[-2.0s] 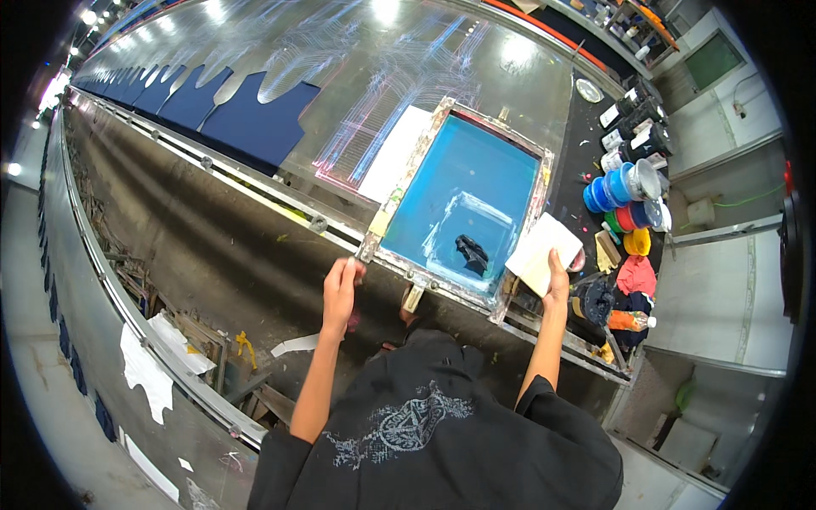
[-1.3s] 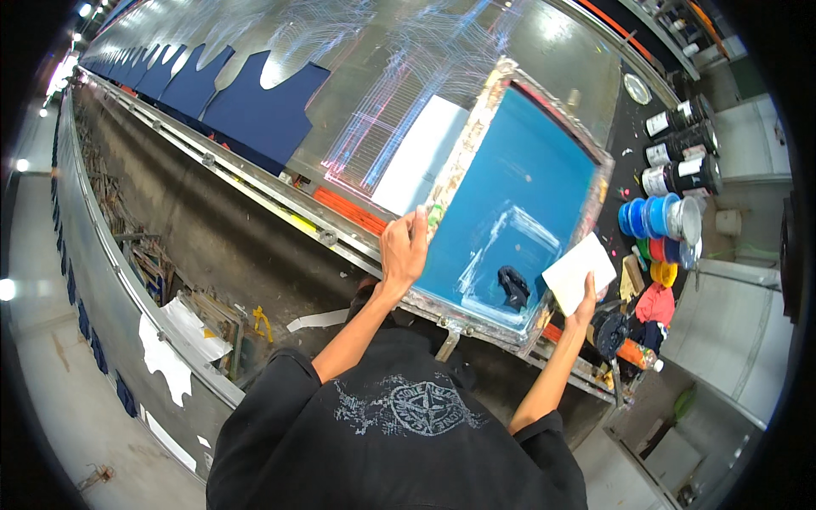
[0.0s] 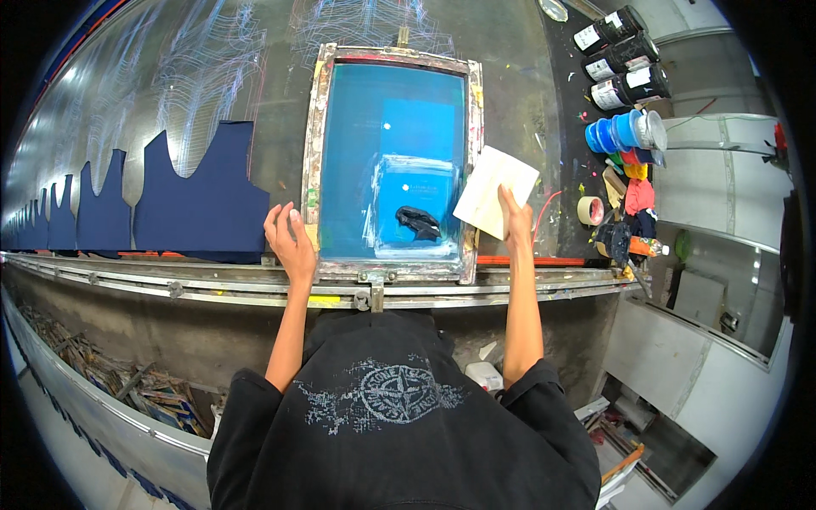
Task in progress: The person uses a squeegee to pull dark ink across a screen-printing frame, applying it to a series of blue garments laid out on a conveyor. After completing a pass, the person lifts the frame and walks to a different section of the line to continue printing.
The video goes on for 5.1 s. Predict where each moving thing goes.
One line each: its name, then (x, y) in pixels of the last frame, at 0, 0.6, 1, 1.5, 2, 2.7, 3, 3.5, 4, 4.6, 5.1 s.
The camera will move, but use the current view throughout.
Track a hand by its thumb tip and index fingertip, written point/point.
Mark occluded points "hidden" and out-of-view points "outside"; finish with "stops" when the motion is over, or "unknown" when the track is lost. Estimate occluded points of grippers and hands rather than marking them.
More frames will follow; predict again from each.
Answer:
pale wooden squeegee: (496, 193) (425, 236) (424, 223) (422, 182) (422, 237) (424, 164) (423, 211) (419, 240) (421, 186) (284, 240) (220, 240)
blue mesh screen-printing frame: (393, 163) (394, 163) (394, 163) (394, 163) (394, 163) (394, 163) (394, 163) (394, 163) (387, 163) (268, 151) (214, 164)
left hand: (295, 214)/(291, 205) (310, 225)/(313, 216) (314, 225)/(318, 219) (316, 222)/(320, 218) (433, 250)/(431, 222) (407, 169)/(414, 168) (407, 214)/(418, 208) (403, 243)/(418, 232) (402, 196)/(421, 179) (272, 254)/(283, 235) (211, 247)/(216, 237)
right hand: (499, 187)/(500, 183) (438, 258)/(427, 235) (442, 242)/(429, 222) (445, 193)/(428, 177) (438, 242)/(428, 230) (444, 174)/(439, 171) (439, 222)/(433, 212) (429, 248)/(429, 225) (481, 167)/(478, 183) (370, 161)/(370, 170) (294, 165)/(299, 173)

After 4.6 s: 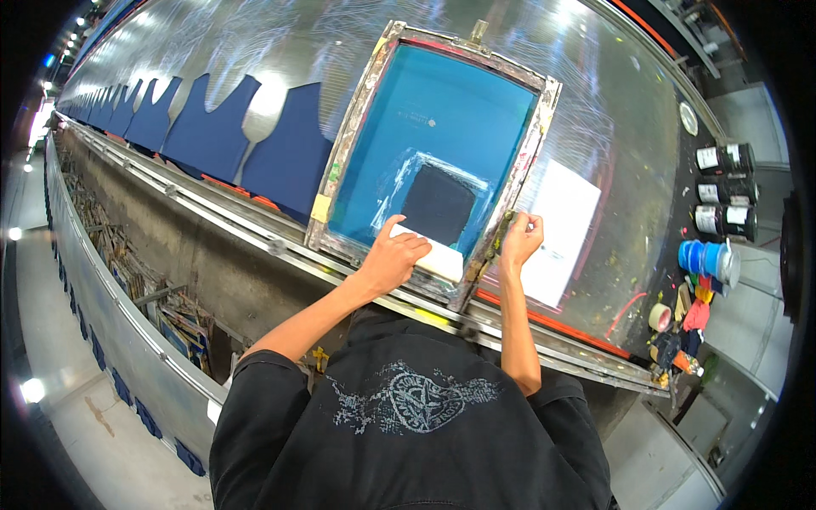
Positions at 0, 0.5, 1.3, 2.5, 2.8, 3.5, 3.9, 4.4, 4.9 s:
pale wooden squeegee: (426, 252) (352, 222) (354, 207) (214, 165) (216, 161) (214, 157) (224, 127) (167, 146) (153, 140)
blue mesh screen-printing frame: (431, 156) (365, 140) (359, 138) (231, 107) (231, 108) (221, 105) (238, 112) (186, 99) (171, 101)
left hand: (407, 259)/(428, 248) (338, 224)/(350, 218) (340, 204)/(351, 201) (205, 173)/(215, 161) (207, 166)/(216, 157) (206, 158)/(212, 157) (216, 133)/(226, 123) (162, 151)/(167, 143) (150, 141)/(153, 137)
right hand: (524, 210)/(520, 218) (451, 181)/(452, 190) (363, 212)/(363, 201) (285, 125)/(287, 134) (280, 122)/(286, 129) (216, 161)/(217, 148) (275, 113)/(282, 129) (216, 106)/(218, 114) (196, 105)/(200, 110)

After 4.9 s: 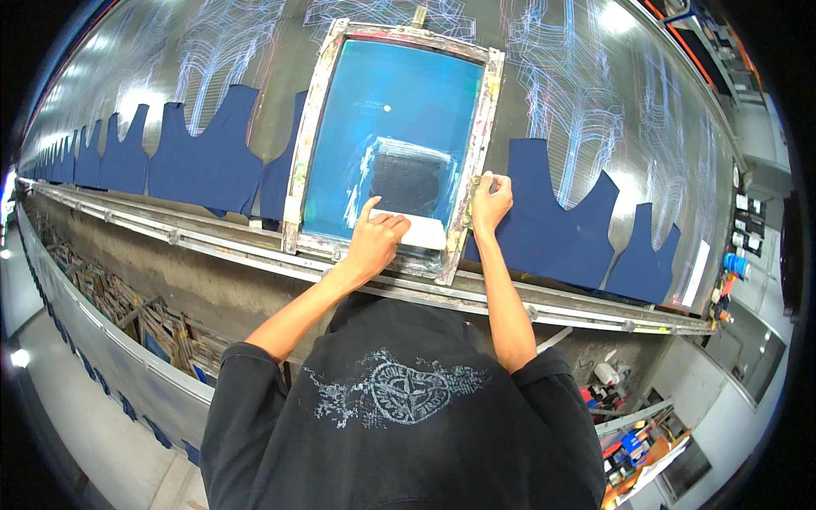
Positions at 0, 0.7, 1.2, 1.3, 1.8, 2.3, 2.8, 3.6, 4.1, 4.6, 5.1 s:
pale wooden squeegee: (407, 229) (422, 156) (412, 171) (414, 167) (421, 158) (421, 160) (418, 188) (261, 195) (215, 186) (223, 134) (225, 140)
blue mesh screen-printing frame: (393, 145) (392, 147) (393, 151) (393, 149) (396, 147) (393, 146) (393, 146) (266, 119) (219, 127) stops
left hand: (390, 231)/(405, 225) (401, 161)/(415, 154) (395, 176)/(406, 167) (398, 173)/(410, 165) (405, 165)/(412, 157) (397, 165)/(412, 158) (387, 188)/(399, 185) (251, 211)/(262, 189) (207, 198)/(215, 182) (215, 137)/(224, 131) (212, 146)/(223, 138)
right hand: (489, 172)/(491, 180) (505, 141)/(510, 151) (498, 173)/(494, 185) (496, 171)/(493, 183) (493, 176)/(489, 187) (433, 168)/(431, 156) (460, 198)/(483, 178) (355, 145)/(350, 160) (290, 134)/(297, 145) (229, 142)/(226, 126) (252, 138)/(281, 129)

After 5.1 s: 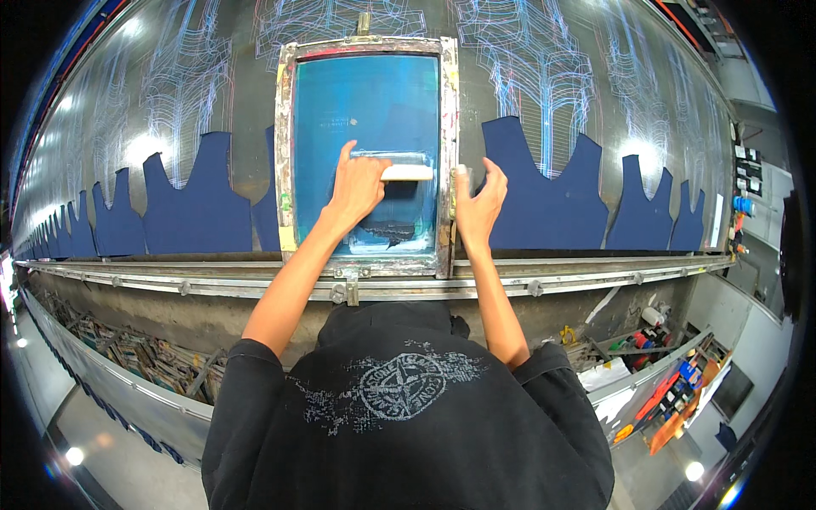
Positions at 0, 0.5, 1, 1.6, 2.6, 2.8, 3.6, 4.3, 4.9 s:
pale wooden squeegee: (393, 172) (346, 235) (216, 236) (207, 175) (189, 248) (154, 244) (120, 200) (128, 200) (105, 247)
blue mesh screen-printing frame: (367, 156) (328, 151) (205, 169) (198, 174) (178, 177) (145, 184) (123, 196) (123, 196) (103, 199)
left hand: (375, 180)/(387, 169) (335, 258)/(345, 231) (213, 247)/(214, 229) (203, 181)/(208, 175) (187, 265)/(187, 244) (153, 256)/(154, 241) (121, 204)/(123, 201) (123, 207)/(128, 200) (104, 255)/(104, 245)
right hand: (457, 172)/(487, 163) (438, 156)/(436, 177) (276, 165)/(279, 183) (210, 180)/(208, 174) (232, 171)/(234, 183) (186, 181)/(186, 190) (117, 201)/(117, 190) (137, 198)/(153, 189) (116, 201)/(118, 210)

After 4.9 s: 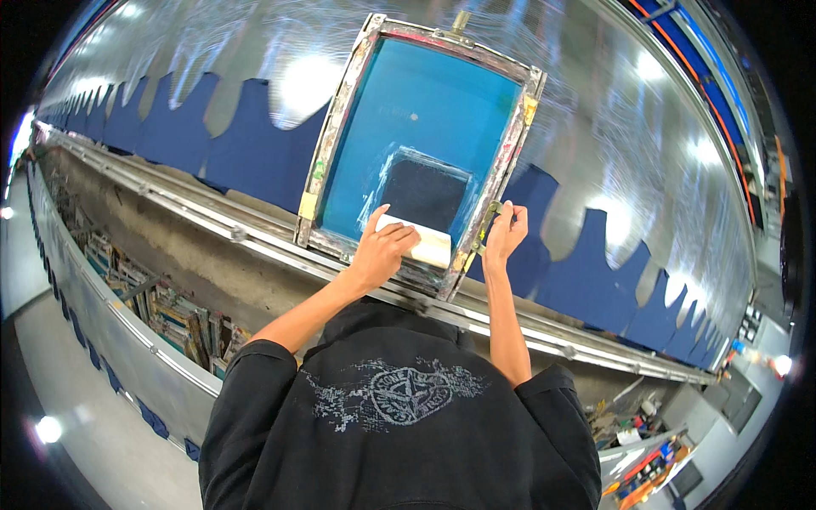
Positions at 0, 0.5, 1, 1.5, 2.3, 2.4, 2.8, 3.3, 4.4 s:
pale wooden squeegee: (413, 240) (308, 197) (325, 147) (329, 139) (187, 161) (178, 158) (184, 149) (183, 144) (137, 142)
blue mesh screen-printing frame: (420, 150) (313, 128) (312, 125) (312, 125) (204, 100) (193, 101) (193, 105) (190, 102) (148, 98)
left hand: (396, 248)/(416, 237) (293, 201)/(307, 197) (310, 147)/(318, 145) (311, 142)/(322, 139) (179, 170)/(188, 158) (171, 165)/(179, 153) (176, 152)/(183, 148) (175, 149)/(184, 140) (132, 151)/(137, 138)
right hand: (511, 202)/(505, 215) (400, 156)/(400, 169) (330, 155)/(331, 143) (377, 155)/(409, 154) (251, 119)/(250, 131) (238, 116)/(237, 127) (232, 114)/(238, 121) (188, 151)/(186, 144) (176, 106)/(176, 113)

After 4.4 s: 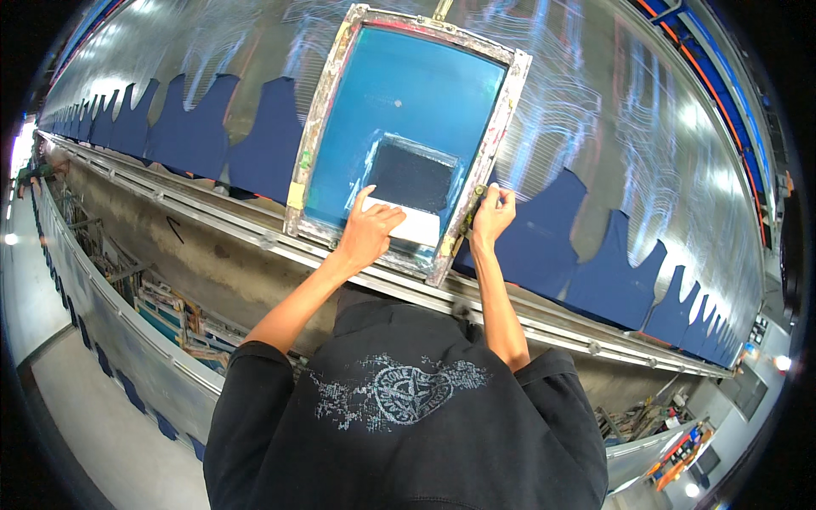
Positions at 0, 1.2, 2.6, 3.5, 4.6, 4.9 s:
pale wooden squeegee: (402, 222) (339, 198) (205, 166) (213, 121) (137, 146) (149, 112)
blue mesh screen-printing frame: (405, 140) (339, 126) (213, 106) (207, 106) (151, 107) (145, 103)
left hand: (383, 233)/(403, 214) (323, 203)/(336, 200) (196, 167)/(204, 163) (204, 127)/(211, 123) (133, 151)/(137, 143) (143, 120)/(146, 115)
right hand: (495, 185)/(491, 196) (348, 209)/(351, 187) (261, 114)/(266, 122) (225, 125)/(244, 116) (171, 109)/(174, 116) (142, 99)/(149, 89)

